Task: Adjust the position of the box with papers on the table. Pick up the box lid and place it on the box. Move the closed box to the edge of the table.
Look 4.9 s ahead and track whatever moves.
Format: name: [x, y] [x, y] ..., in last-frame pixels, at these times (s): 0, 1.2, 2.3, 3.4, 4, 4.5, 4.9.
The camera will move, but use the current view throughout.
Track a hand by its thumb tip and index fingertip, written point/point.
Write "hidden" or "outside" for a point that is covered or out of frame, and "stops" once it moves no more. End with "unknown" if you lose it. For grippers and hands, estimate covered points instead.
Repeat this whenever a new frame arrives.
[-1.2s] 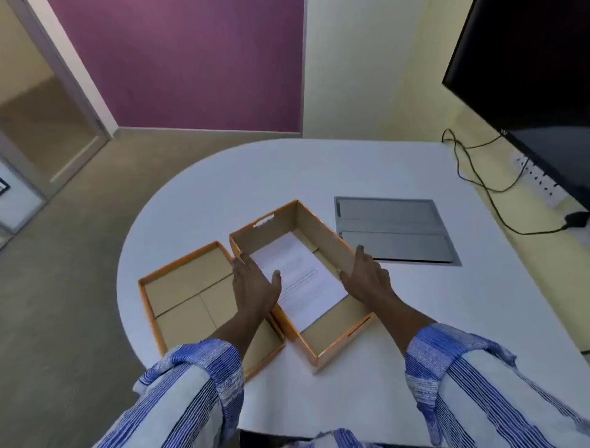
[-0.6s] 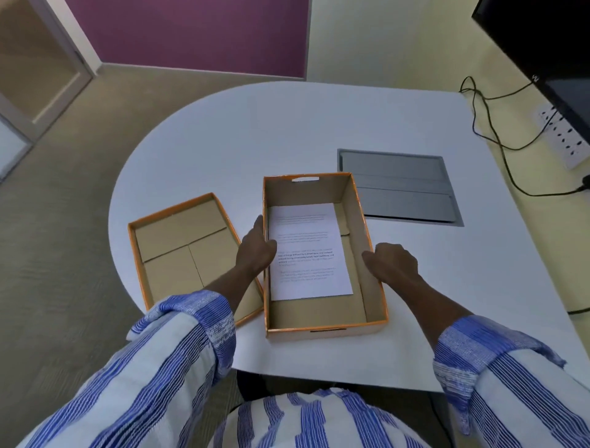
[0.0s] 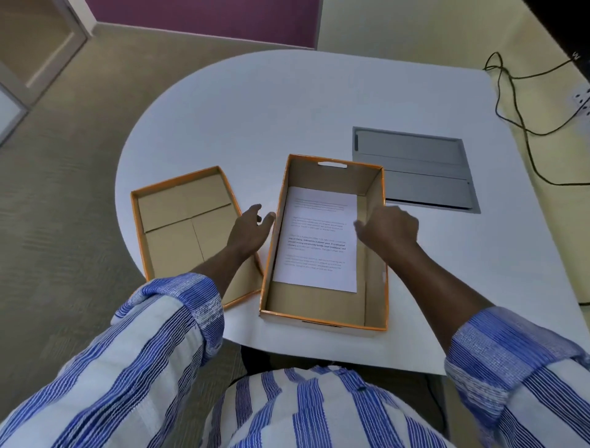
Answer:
glossy orange box lid: [192, 236] [178, 233] [218, 207] [345, 238] [340, 265] [343, 270] [342, 256]
left hand: [271, 212]/[259, 205] [155, 262]/[149, 269] [209, 231]/[218, 251] [304, 230]/[274, 231] [318, 304]/[265, 256] [320, 316]/[266, 269] [317, 306]/[278, 261]
right hand: [360, 219]/[377, 225] [181, 260]/[202, 248] [235, 167]/[229, 172] [382, 234]/[394, 240] [371, 276]/[398, 269] [361, 297]/[400, 280] [355, 291]/[393, 270]

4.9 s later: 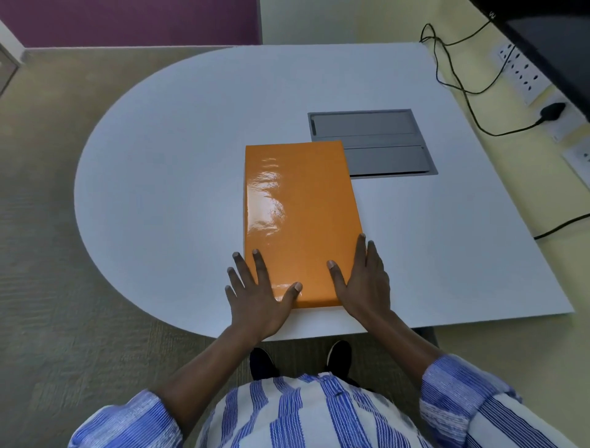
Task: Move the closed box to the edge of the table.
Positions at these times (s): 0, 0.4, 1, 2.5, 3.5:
orange cardboard box with papers: [302, 231] [302, 231] [302, 231] [444, 226] [519, 226]
glossy orange box lid: [301, 222] [304, 221] [301, 234] [452, 217] [537, 218]
left hand: [297, 283]/[253, 250] [293, 204]/[259, 179] [279, 209]/[252, 183] [419, 198]/[409, 208] [487, 198]/[476, 209]
right hand: [331, 263]/[363, 237] [311, 196]/[335, 174] [309, 205]/[337, 183] [494, 195]/[490, 211] [506, 217]/[518, 195]

